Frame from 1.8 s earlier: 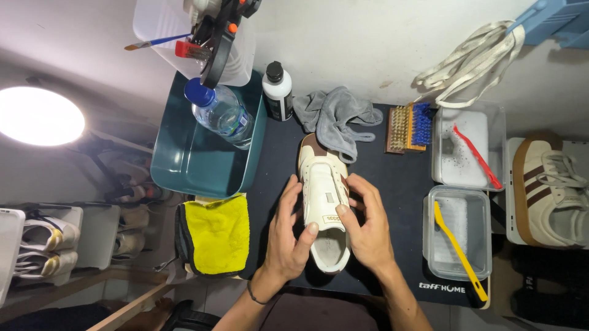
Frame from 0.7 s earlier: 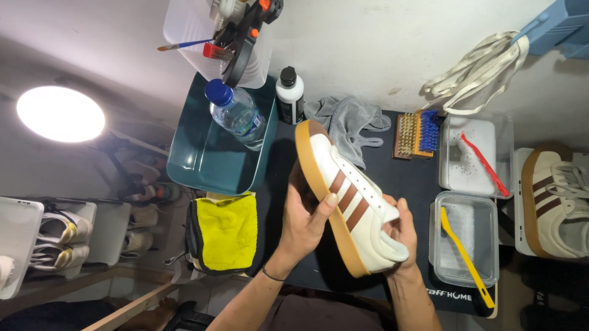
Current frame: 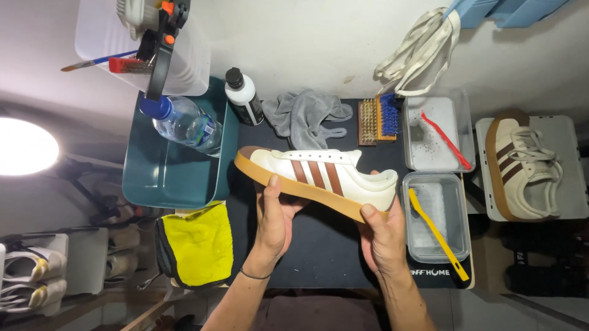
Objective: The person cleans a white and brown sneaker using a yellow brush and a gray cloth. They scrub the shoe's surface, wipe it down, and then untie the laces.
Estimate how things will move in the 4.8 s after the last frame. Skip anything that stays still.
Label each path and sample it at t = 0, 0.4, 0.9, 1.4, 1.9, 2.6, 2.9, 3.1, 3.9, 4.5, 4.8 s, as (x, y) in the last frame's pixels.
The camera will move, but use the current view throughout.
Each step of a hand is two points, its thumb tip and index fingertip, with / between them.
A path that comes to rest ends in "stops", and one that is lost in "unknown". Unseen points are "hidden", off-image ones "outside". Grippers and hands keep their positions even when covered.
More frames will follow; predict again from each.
white and brown sneaker without laces: (319, 181) (325, 169) (324, 138) (309, 139) (329, 158) (347, 169) (338, 178) (334, 183) (329, 192) (331, 196) (325, 206)
left hand: (275, 178)/(275, 153) (251, 164)/(287, 146) (244, 160)/(290, 141) (242, 181)/(293, 163) (260, 185)/(294, 180) (255, 160)/(282, 148) (245, 138)/(273, 127) (248, 121)/(275, 112) (279, 103)/(326, 100) (297, 129)/(336, 111) (303, 135)/(331, 118)
right hand: (364, 207)/(373, 174) (361, 198)/(401, 161) (349, 169)/(396, 114) (346, 138)/(373, 82) (378, 165)/(398, 94) (417, 219)/(435, 136) (455, 203)/(417, 169) (417, 210)/(389, 191) (362, 193)/(323, 188) (356, 191)/(314, 192) (364, 187)/(321, 171)

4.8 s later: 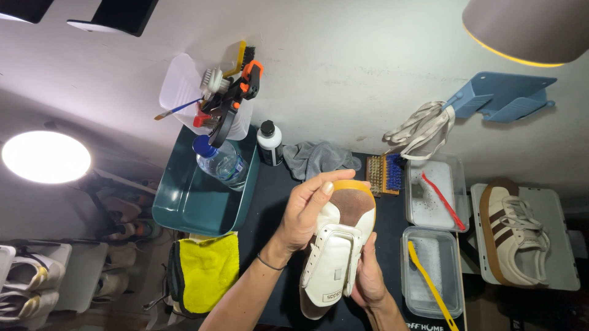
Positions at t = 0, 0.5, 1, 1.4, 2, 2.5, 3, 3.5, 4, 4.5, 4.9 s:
white and brown sneaker without laces: (339, 246) (337, 248) (335, 250) (327, 248) (335, 243) (336, 237) (328, 233) (328, 232) (328, 230) (328, 226) (327, 222)
left hand: (332, 185)/(353, 173) (362, 214)/(353, 181) (334, 180)/(347, 174) (346, 191)/(343, 176) (318, 161)/(340, 173) (304, 200)/(338, 198) (306, 211)/(325, 205) (316, 211)/(326, 209) (314, 206)/(323, 203) (307, 198)/(335, 198) (295, 197)/(328, 197)
right hand: (373, 233)/(334, 214) (374, 232)/(333, 216) (368, 234)/(325, 223) (363, 234)/(326, 223) (367, 227)/(333, 217) (358, 219)/(325, 219) (380, 251)/(372, 248) (363, 259)/(359, 257) (368, 252)/(368, 248) (373, 245)/(363, 219) (359, 243)/(355, 211)

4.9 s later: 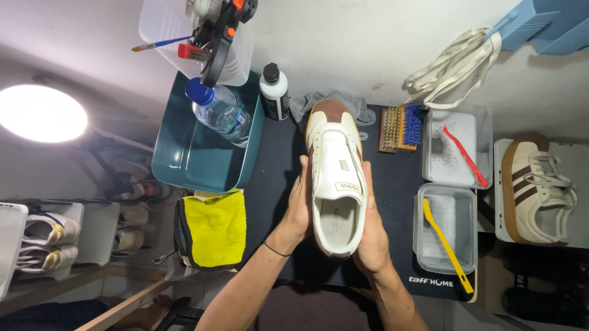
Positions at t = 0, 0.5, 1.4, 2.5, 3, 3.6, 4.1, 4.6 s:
white and brown sneaker without laces: (336, 178) (340, 186) (354, 169) (349, 168) (346, 172) (361, 170) (372, 171) (383, 180)
left hand: (300, 151)/(337, 152) (322, 173)/(320, 150) (313, 207)/(320, 195) (328, 207)/(326, 207) (315, 213)/(332, 192) (344, 217)/(348, 175) (346, 197)/(352, 166) (363, 190)/(371, 166)
right hand: (370, 200)/(367, 166) (378, 184)/(341, 166) (374, 173)/(369, 140) (368, 188)/(370, 152) (387, 163)/(359, 148) (408, 149)/(359, 149) (411, 145)/(364, 152) (379, 174)/(355, 171)

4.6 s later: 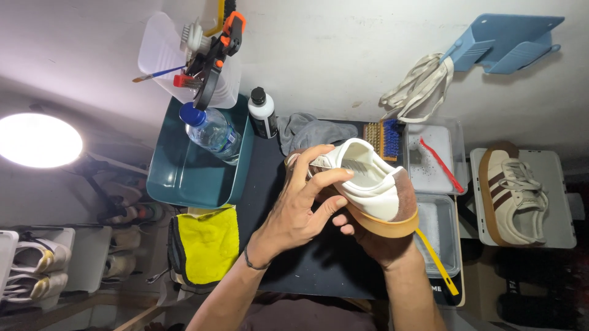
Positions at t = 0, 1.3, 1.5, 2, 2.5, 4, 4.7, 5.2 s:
white and brown sneaker without laces: (361, 187) (334, 206) (335, 196) (359, 150) (371, 135) (365, 210) (391, 206) (386, 206)
left hand: (343, 196)/(348, 174) (329, 226)/(311, 154) (330, 218)/(322, 156) (357, 172)/(348, 100) (371, 157)/(358, 92) (357, 253)/(342, 178) (371, 232)/(369, 194) (369, 248)/(350, 187)
right hand: (358, 182)/(337, 181) (353, 180)/(344, 173) (372, 161)/(364, 153) outside unknown

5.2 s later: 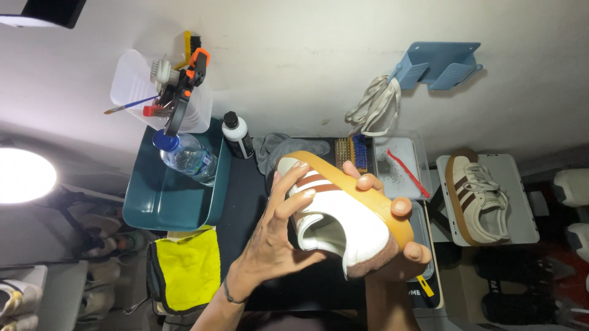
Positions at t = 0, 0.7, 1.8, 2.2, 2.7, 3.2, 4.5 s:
white and brown sneaker without laces: (342, 213) (322, 211) (312, 212) (285, 215) (278, 218) (281, 219) (284, 223)
left hand: (334, 254)/(309, 198) (321, 266)/(320, 270) (336, 276)/(312, 246) (274, 257)/(279, 225) (255, 250)/(268, 228) (257, 243)/(277, 222) (303, 302)/(294, 293)
right hand: (408, 248)/(397, 215) (386, 257)/(378, 228) (354, 270)/(356, 240) (307, 280)/(309, 240) (292, 256)/(288, 252) (291, 255)/(289, 252) (335, 230)/(298, 210)

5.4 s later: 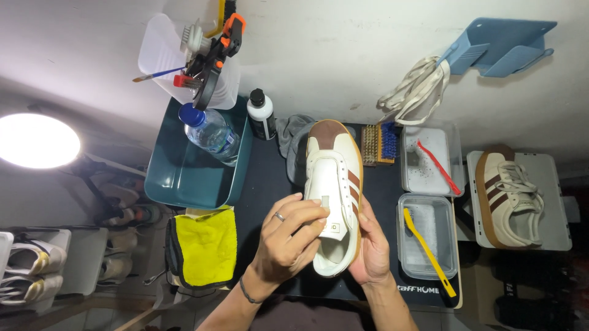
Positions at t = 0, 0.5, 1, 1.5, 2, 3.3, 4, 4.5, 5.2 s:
white and brown sneaker without laces: (333, 195) (330, 196) (331, 195) (332, 203) (321, 198) outside outside outside outside
left hand: (319, 225)/(323, 224) (333, 239)/(336, 231) (338, 246)/(337, 242) (294, 194)/(292, 173) (287, 199)/(300, 182) (563, 227)/(560, 208) (558, 239)/(555, 228) (541, 239)/(539, 237) (421, 207)/(429, 196)
right hand: (359, 212)/(350, 181) (355, 212)/(347, 182) (355, 211)/(343, 185) (352, 216)/(321, 205) (366, 237)/(350, 207) outside (569, 229)/outside outside/(587, 235) (535, 222)/(535, 216)

